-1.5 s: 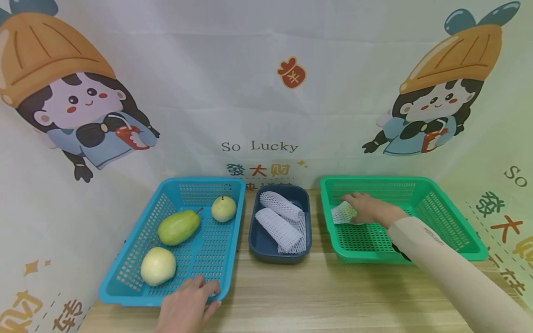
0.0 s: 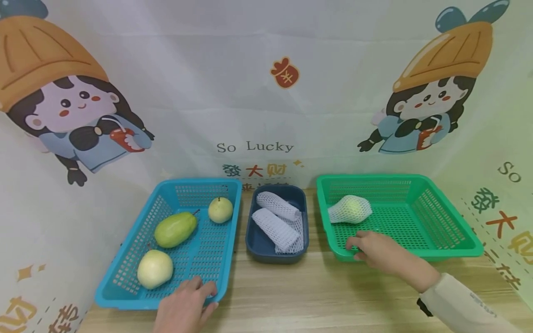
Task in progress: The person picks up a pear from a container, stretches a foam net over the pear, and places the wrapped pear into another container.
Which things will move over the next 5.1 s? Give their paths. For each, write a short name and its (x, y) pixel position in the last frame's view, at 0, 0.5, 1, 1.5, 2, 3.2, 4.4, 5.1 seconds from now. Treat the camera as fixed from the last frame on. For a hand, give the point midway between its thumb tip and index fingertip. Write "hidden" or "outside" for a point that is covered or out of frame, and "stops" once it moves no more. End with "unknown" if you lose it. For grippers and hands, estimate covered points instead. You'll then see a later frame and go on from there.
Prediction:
large pale yellow pear: (155, 269) (155, 269) (155, 269) (155, 270) hidden (157, 272) (166, 261) (196, 245)
left hand: (215, 292) (213, 282) (185, 249) (178, 246) unknown

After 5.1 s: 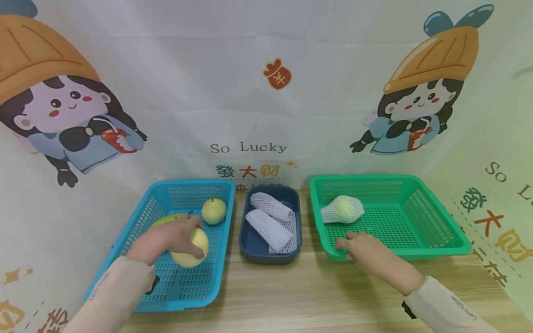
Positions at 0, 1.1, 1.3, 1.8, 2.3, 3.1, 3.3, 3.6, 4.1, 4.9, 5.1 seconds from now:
large pale yellow pear: (189, 246) (277, 302) (278, 306) stops
left hand: (201, 238) (275, 295) (276, 299) (281, 293) (294, 300) (264, 249) (263, 249) stops
right hand: (332, 249) (332, 248) (331, 248) (332, 248) (331, 249) (332, 248) (332, 248) (332, 249) (325, 243) (271, 220) (270, 218)

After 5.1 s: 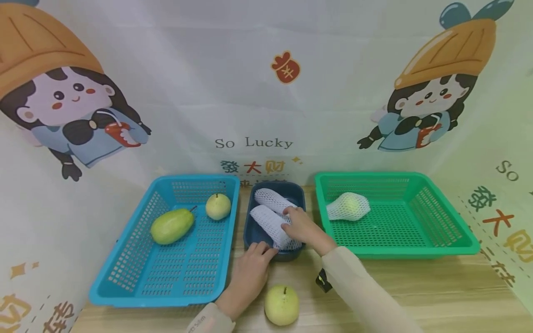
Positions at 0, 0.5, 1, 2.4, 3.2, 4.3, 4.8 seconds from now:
white foam net sleeve: (277, 202) (276, 201) (274, 201) (297, 218) (318, 279) (315, 274) (300, 273)
left hand: (266, 248) (267, 249) (267, 249) (267, 249) (266, 248) (265, 250) (256, 276)
right hand: (275, 214) (275, 213) (277, 212) (304, 212) (323, 249) (320, 248) (299, 247)

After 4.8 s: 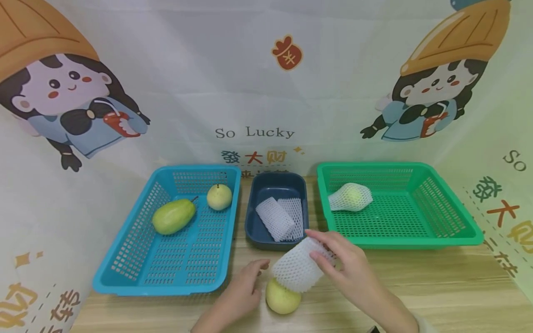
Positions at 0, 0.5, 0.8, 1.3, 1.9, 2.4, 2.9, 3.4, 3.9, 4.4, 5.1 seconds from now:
white foam net sleeve: (301, 265) (289, 271) (284, 277) (286, 280) (288, 279) (287, 283) (288, 284) (285, 284) (284, 285) stops
left hand: (258, 267) (268, 290) (269, 291) (268, 292) (268, 291) (268, 291) (268, 291) (267, 291) (261, 281) (262, 292) (261, 293)
right hand: (300, 239) (278, 247) (274, 251) (280, 265) (277, 281) (276, 289) (273, 290) (269, 285) (269, 288) (271, 287) (282, 282)

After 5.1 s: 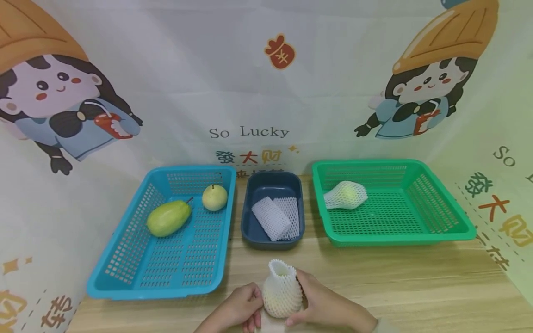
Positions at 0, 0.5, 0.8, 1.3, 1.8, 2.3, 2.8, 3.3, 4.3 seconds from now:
large pale yellow pear: (281, 294) (282, 296) (281, 296) (281, 296) (282, 295) (287, 293) (289, 294) (292, 296) (298, 294)
white foam net sleeve: (281, 289) (282, 290) (282, 293) (282, 297) (282, 297) (288, 290) (290, 290) (293, 293) (297, 289)
left hand: (258, 293) (258, 293) (257, 294) (257, 293) (261, 290) (263, 301) (262, 304) (272, 297) (270, 305)
right hand: (279, 282) (292, 291) (295, 293) (296, 290) (290, 291) (294, 300) (300, 305) (300, 309) (293, 285)

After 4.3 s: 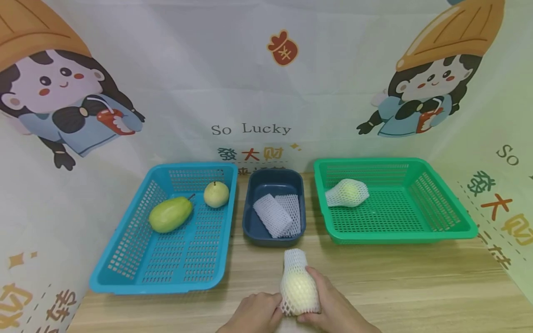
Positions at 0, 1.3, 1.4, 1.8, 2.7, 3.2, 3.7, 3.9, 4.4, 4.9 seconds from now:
large pale yellow pear: (299, 290) (297, 291) (297, 292) (300, 295) (299, 294) (301, 294) (303, 288) (305, 286) (321, 260) (349, 212)
white foam net sleeve: (298, 286) (297, 293) (298, 294) (302, 297) (299, 294) (301, 295) (302, 289) (304, 287) (320, 261) (348, 213)
left hand: (271, 301) (286, 320) (287, 323) (290, 328) (297, 328) (301, 328) (295, 321) (291, 324) (265, 286) (236, 269)
right hand: (293, 282) (303, 291) (304, 291) (310, 279) (294, 283) (297, 283) (294, 280) (297, 277) (312, 252) (338, 207)

